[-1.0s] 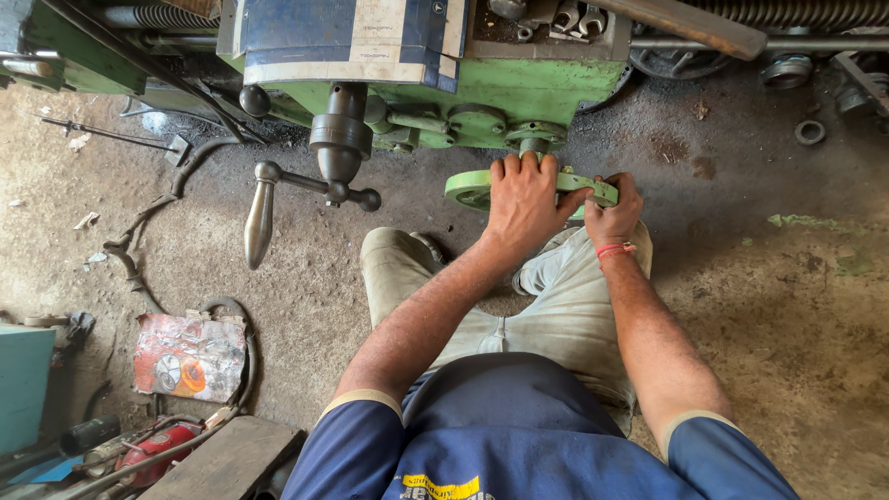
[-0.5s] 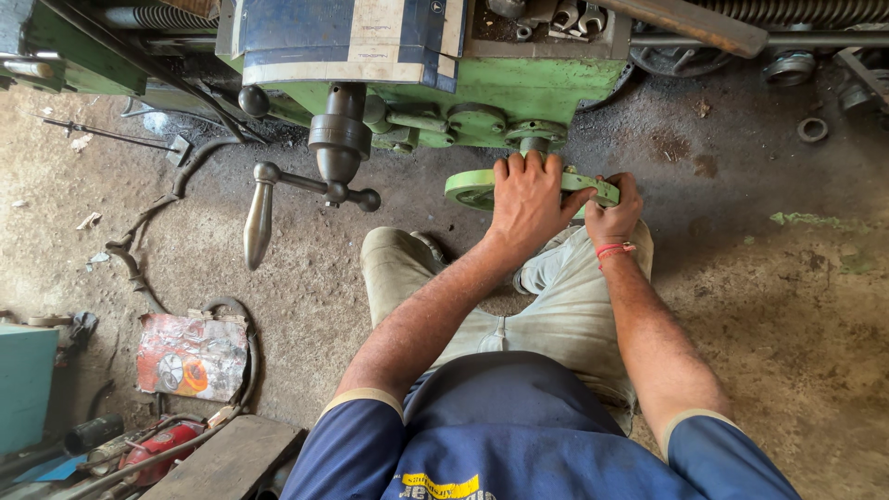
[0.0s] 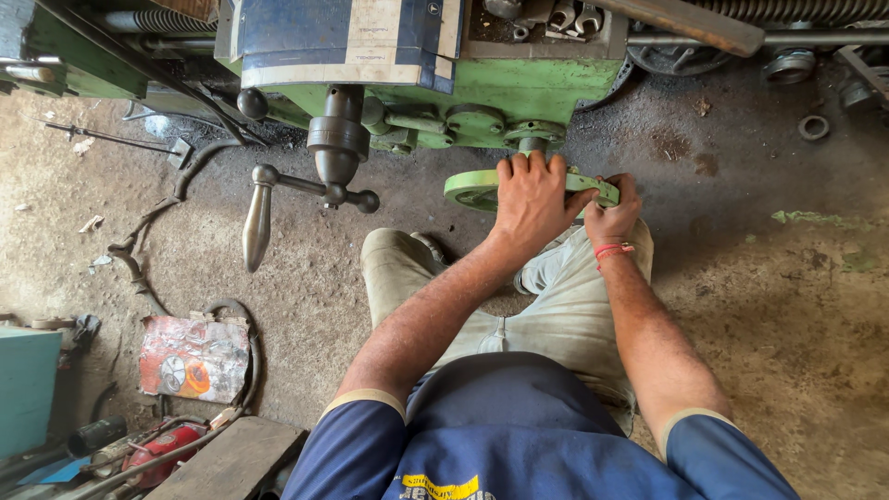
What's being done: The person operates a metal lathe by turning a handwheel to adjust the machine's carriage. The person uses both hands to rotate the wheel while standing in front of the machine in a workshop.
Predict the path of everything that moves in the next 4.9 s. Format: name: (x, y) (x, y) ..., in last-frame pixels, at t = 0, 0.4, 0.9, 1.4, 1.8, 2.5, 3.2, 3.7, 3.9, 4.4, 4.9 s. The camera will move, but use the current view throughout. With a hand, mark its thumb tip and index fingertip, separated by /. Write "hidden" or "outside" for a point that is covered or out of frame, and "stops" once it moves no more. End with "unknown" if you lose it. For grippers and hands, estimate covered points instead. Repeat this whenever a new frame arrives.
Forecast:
left hand: (595, 193)/(551, 176) (599, 195)/(555, 178) (600, 199)/(556, 179) (604, 200)/(562, 180) (608, 204)/(569, 180) (519, 194)/(491, 168) (529, 193)/(492, 178) (535, 192)/(495, 175) (538, 192)/(496, 177) (545, 192)/(500, 175) (551, 190)/(502, 173)

